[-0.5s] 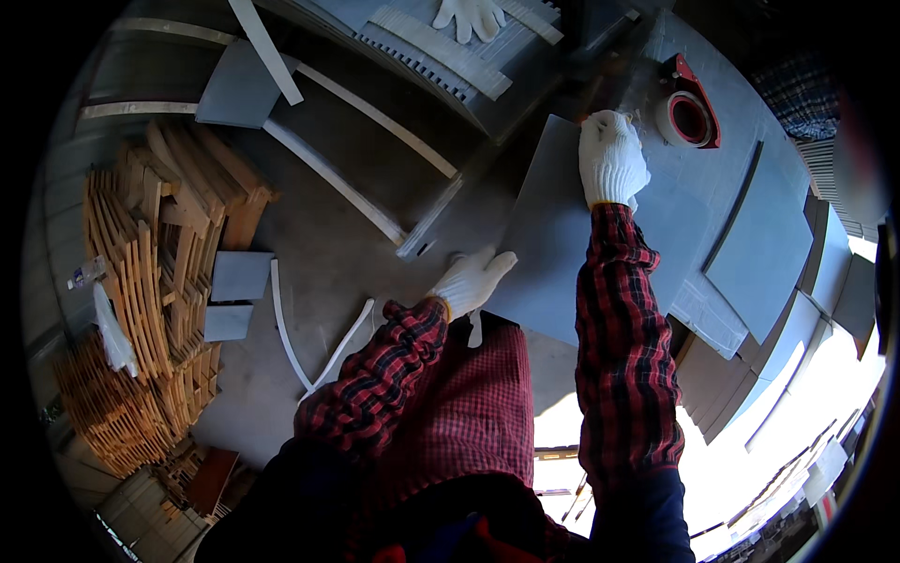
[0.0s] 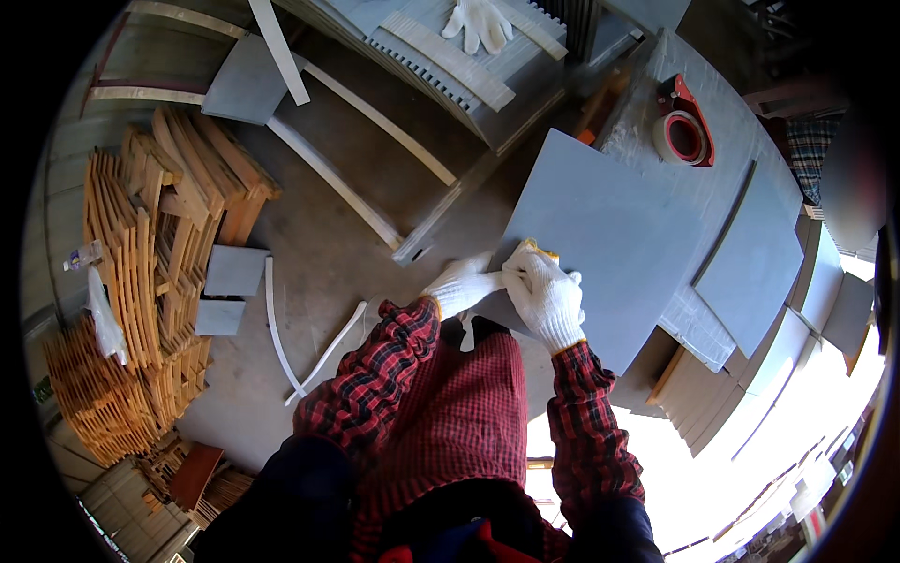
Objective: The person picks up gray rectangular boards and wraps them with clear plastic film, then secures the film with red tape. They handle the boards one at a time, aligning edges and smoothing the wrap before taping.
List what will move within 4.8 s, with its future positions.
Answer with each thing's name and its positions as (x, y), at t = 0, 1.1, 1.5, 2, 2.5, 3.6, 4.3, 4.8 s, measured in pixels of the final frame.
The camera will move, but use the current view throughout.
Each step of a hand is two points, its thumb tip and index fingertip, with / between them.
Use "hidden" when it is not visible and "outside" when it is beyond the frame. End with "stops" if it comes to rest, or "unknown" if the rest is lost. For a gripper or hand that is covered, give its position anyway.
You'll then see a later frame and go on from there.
gray rectangular board: (605, 242) (602, 246) (660, 280) (661, 271) (660, 273) (649, 315) (644, 315) (618, 333)
loose white work glove: (532, 258) (723, 184) stops
left hand: (512, 270)/(498, 272) (533, 238)/(521, 227) (563, 253)/(552, 222) (570, 211)/(553, 169) (648, 205)/(612, 91) (615, 255)/(577, 150) (660, 251)/(618, 121) (657, 256)/(669, 237)
right hand: (515, 274)/(517, 270) (724, 275)/(715, 271) (774, 366)/(772, 353) (753, 363)/(756, 368) (780, 374)/(785, 357) (715, 411)/(733, 386) (708, 359)/(724, 354) (674, 365)/(678, 361)

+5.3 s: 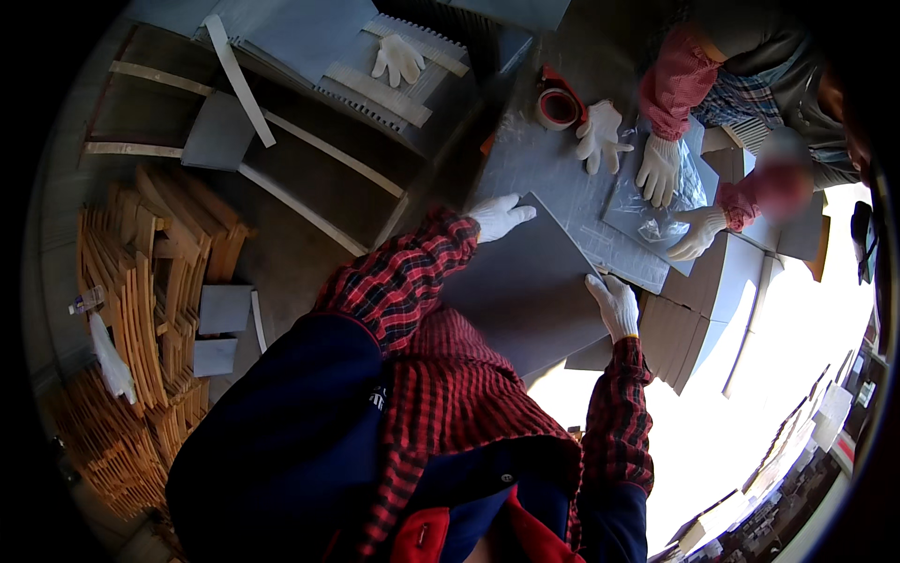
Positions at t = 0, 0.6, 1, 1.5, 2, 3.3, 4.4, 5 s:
gray rectangular board: (523, 286) (516, 284) (516, 280) (561, 299) (544, 346) (665, 338) (678, 278) (684, 207)
left hand: (538, 210)/(516, 193) (562, 216)/(542, 202) (565, 214)/(546, 198) (596, 260)/(588, 239) (548, 416)/(558, 395) (630, 222)/(637, 201) (584, 245)/(600, 229) (576, 244)/(585, 231)
right hand: (592, 278)/(600, 289) (584, 286)/(579, 296) (583, 285)/(578, 295) (610, 352)/(611, 352) (585, 469)/(561, 418) (664, 402)/(661, 389) (695, 339)/(684, 329) (695, 256)/(696, 252)

